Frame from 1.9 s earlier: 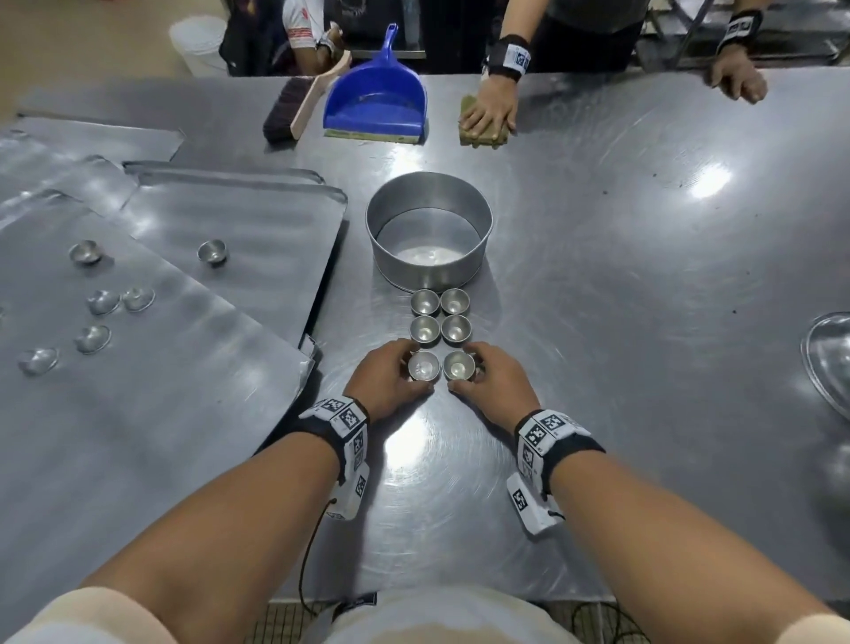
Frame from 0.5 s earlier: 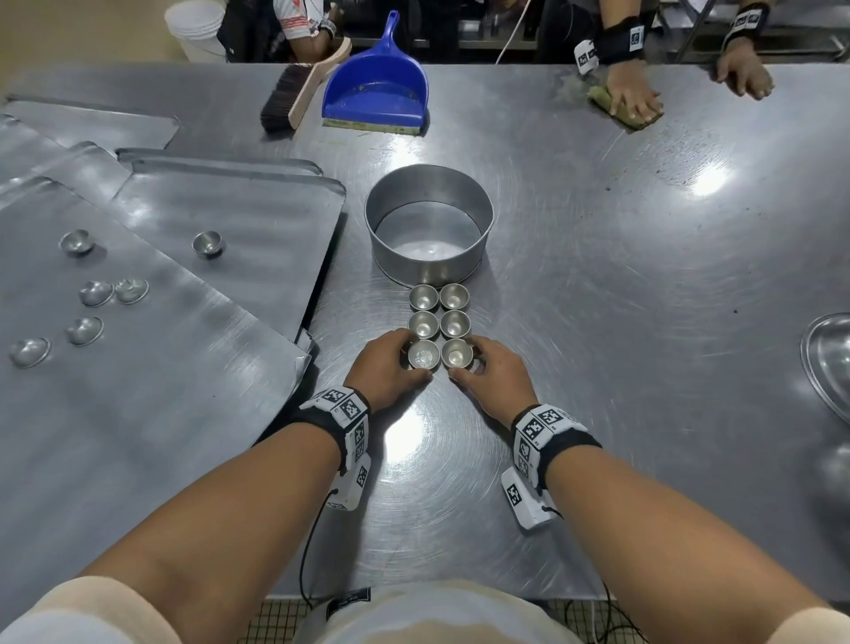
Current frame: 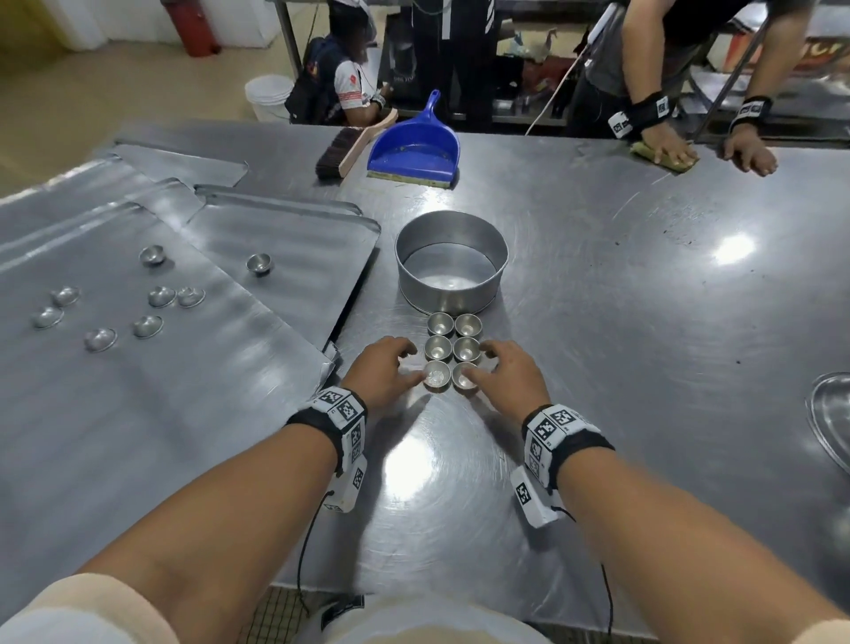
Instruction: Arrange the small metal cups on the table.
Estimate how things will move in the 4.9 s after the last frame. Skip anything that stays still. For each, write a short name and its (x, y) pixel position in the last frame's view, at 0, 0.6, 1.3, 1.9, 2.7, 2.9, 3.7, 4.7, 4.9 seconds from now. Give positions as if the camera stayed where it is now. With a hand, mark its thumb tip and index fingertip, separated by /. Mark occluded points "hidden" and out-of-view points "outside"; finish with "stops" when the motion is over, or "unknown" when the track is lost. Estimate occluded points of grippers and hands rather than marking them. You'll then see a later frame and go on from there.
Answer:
small metal cup: (101, 340) (101, 340) (101, 340) (102, 348) (87, 370) (78, 382) (78, 412) (391, 428) (416, 421)
small metal cup: (149, 325) (149, 325) (149, 325) (148, 331) (158, 347) (160, 359) (174, 378) (474, 432) (497, 429)
left hand: (425, 373)/(414, 351) (215, 407)/(193, 403) (73, 365)/(65, 345) (102, 358)/(97, 339) (88, 371)/(86, 369) (87, 385)/(85, 370) (100, 420)/(90, 397) (414, 444)/(399, 406) (434, 441)/(417, 401)
right hand: (463, 366)/(477, 347) (272, 357)/(285, 334) (132, 338)/(147, 319) (148, 340)/(148, 325) (144, 362)/(147, 346) (143, 375)/(148, 346) (160, 395)/(167, 361) (452, 451)/(461, 410) (477, 448)/(484, 403)

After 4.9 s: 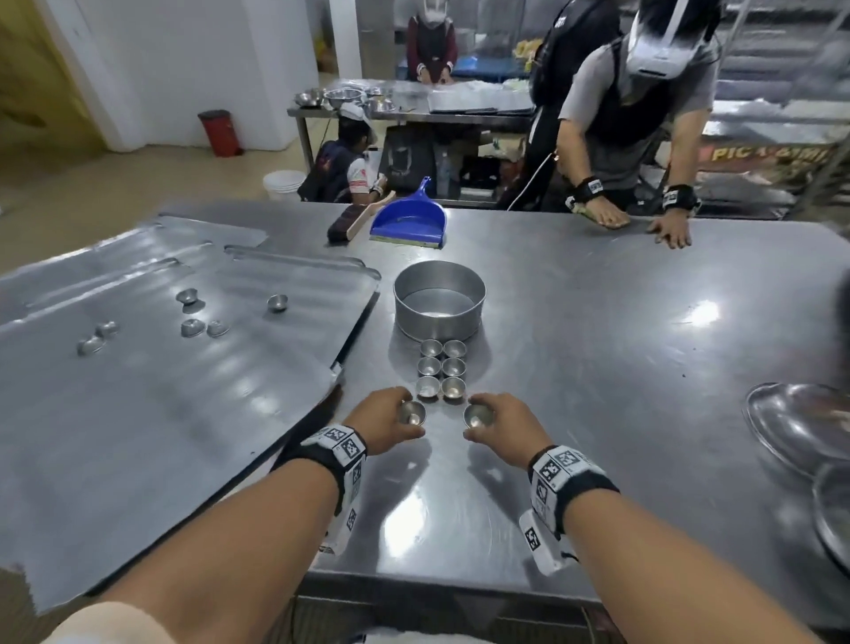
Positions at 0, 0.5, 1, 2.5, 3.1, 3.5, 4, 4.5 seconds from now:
small metal cup: (478, 416) (460, 422) (455, 421) (452, 408) stops
left hand: (426, 429)/(411, 400) (428, 431)/(425, 400) (426, 435)/(418, 403) (428, 421)/(423, 400) (431, 421)/(420, 393) (383, 375)/(366, 358) (179, 368)/(161, 365) (188, 329)/(180, 318)
right hand: (462, 432)/(467, 398) (451, 443)/(457, 408) (446, 439)/(457, 408) (446, 419)/(452, 403) (449, 416)/(460, 396) (415, 354)/(422, 351) (238, 329)/(250, 320) (240, 309)/(250, 301)

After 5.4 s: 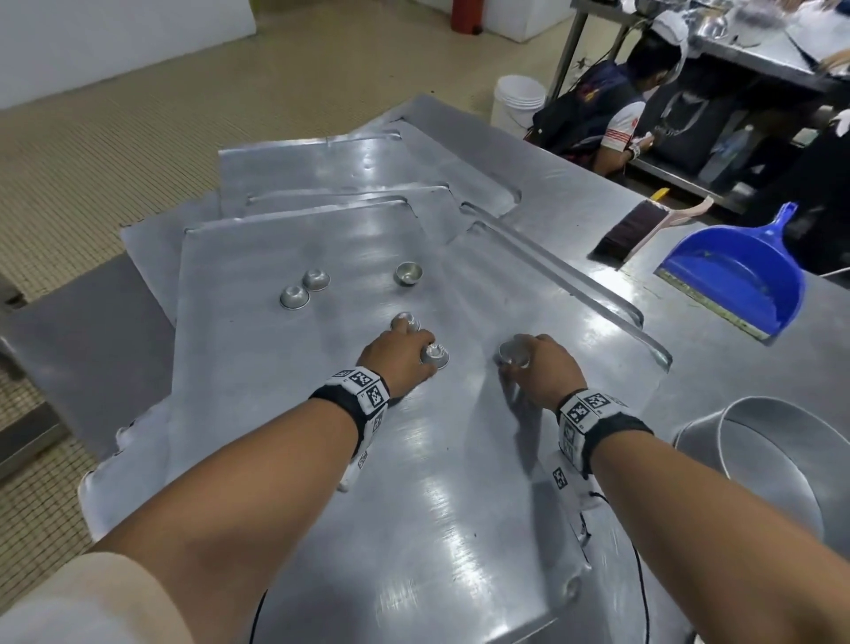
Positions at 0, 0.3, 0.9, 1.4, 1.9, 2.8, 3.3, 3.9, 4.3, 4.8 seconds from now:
small metal cup: (434, 355) (437, 371) (416, 417) (395, 450) (435, 493) outside outside outside outside outside
small metal cup: (513, 353) (506, 374) (476, 436) (470, 468) (504, 510) outside outside outside outside outside
left hand: (435, 367)/(431, 350) (439, 379)/(427, 369) (420, 430)/(422, 406) (402, 472)/(399, 425) (447, 514)/(435, 466) outside outside outside outside outside
right hand: (509, 362)/(515, 338) (489, 385)/(513, 362) (462, 450)/(476, 413) (455, 491)/(470, 447) (485, 535)/(501, 495) outside outside outside outside outside

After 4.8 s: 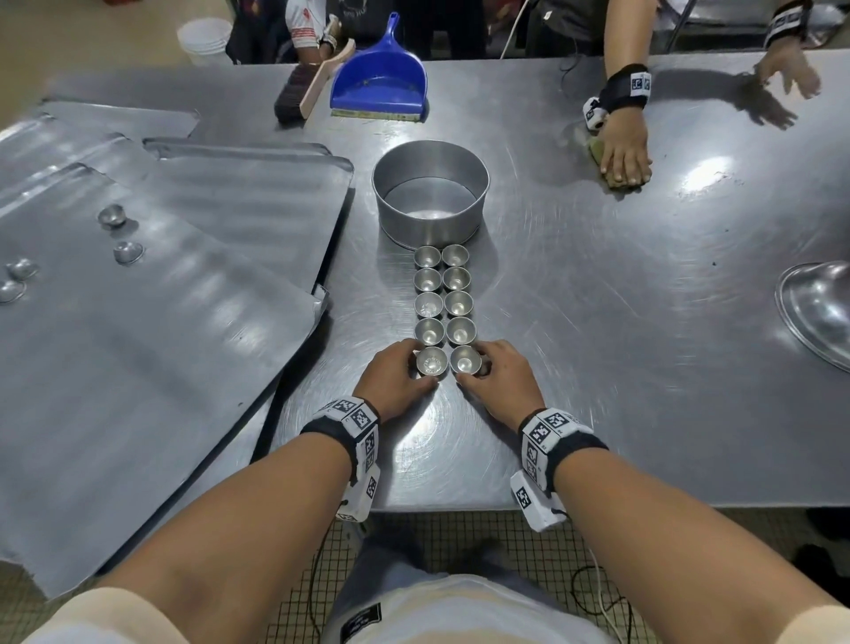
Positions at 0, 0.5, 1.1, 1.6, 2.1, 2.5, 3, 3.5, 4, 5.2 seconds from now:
small metal cup: (9, 289) (9, 289) (9, 289) (9, 289) (9, 289) (14, 287) (18, 324) (27, 373) (44, 423) (388, 404)
small metal cup: (127, 252) (127, 252) (127, 252) (127, 252) (127, 252) (129, 254) (136, 276) (137, 316) (134, 364) (462, 400)
left hand: (436, 378)/(428, 350) (438, 377)/(427, 348) (306, 305)/(284, 292) (28, 319)/(11, 317) (9, 304)/outside (21, 298)/(12, 283) (22, 322)/(11, 330) (36, 376)/(35, 363) (70, 428)/(44, 438) (412, 415)/(396, 379)
right hand: (459, 372)/(467, 347) (458, 372)/(467, 343) (360, 249)/(369, 233) (98, 257)/(120, 242) (91, 253)/(104, 238) (130, 259)/(123, 249) (135, 281)/(143, 271) (137, 322)/(143, 310) (150, 373)/(151, 370) (446, 412)/(456, 392)

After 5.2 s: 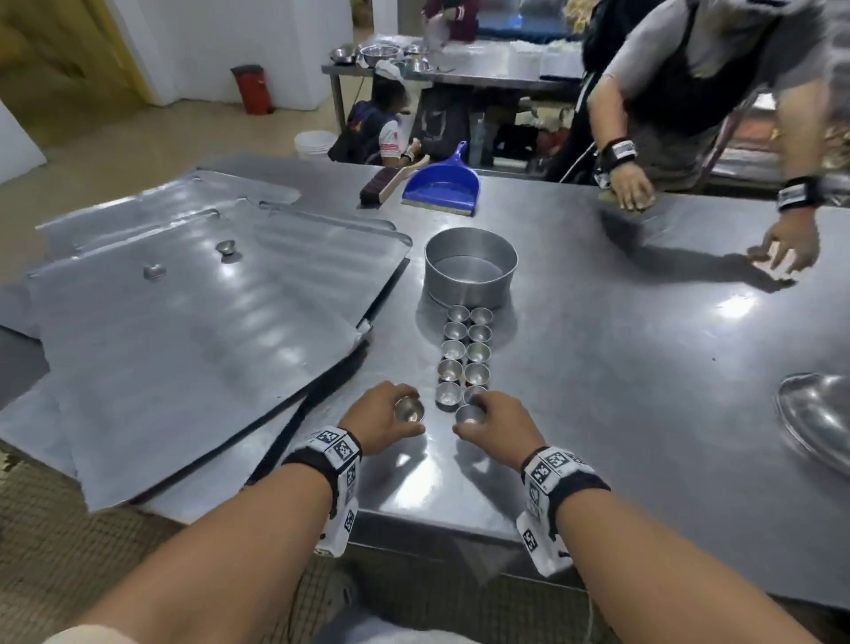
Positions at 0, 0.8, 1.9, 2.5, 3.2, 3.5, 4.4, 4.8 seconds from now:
small metal cup: (408, 409) (448, 419) stops
small metal cup: (154, 272) (154, 272) (154, 272) (154, 272) (157, 273) (152, 277) (148, 284) (147, 297)
small metal cup: (226, 248) (226, 248) (226, 248) (226, 248) (223, 248) (213, 249) (214, 274) (210, 287)
left hand: (425, 427)/(417, 397) (455, 437)/(448, 412) (288, 329)/(275, 326) (140, 282)/(132, 275) (157, 277)/(158, 274) (157, 278)/(152, 279) (161, 290)/(155, 280) (160, 308)/(143, 299)
right hand: (454, 427)/(466, 415) (471, 436)/(478, 412) (338, 295)/(351, 289) (209, 252)/(224, 249) (217, 254)/(228, 237) (208, 259)/(220, 244) (207, 282)/(219, 270) (201, 300)/(216, 286)

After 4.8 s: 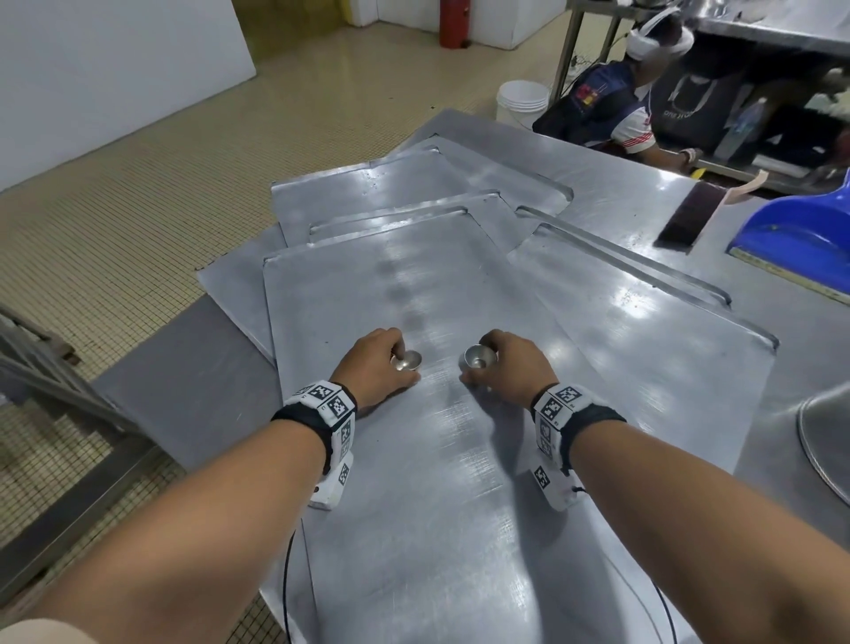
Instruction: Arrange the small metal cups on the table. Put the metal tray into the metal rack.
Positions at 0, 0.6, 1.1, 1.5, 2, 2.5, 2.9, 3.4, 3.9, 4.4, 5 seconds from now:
small metal cup: (408, 360) (466, 435) outside outside outside outside outside outside outside hidden hidden
small metal cup: (479, 357) (543, 429) outside outside outside outside outside outside outside hidden hidden
left hand: (418, 376)/(401, 359) (490, 461)/(468, 425) outside/(681, 584) outside outside outside outside outside outside (495, 627)/(452, 564) (340, 501)/(294, 448)
right hand: (465, 372)/(480, 349) (519, 447)/(532, 413) outside/(775, 607) outside outside outside outside outside outside outside/(712, 593) (592, 473)/(614, 436)

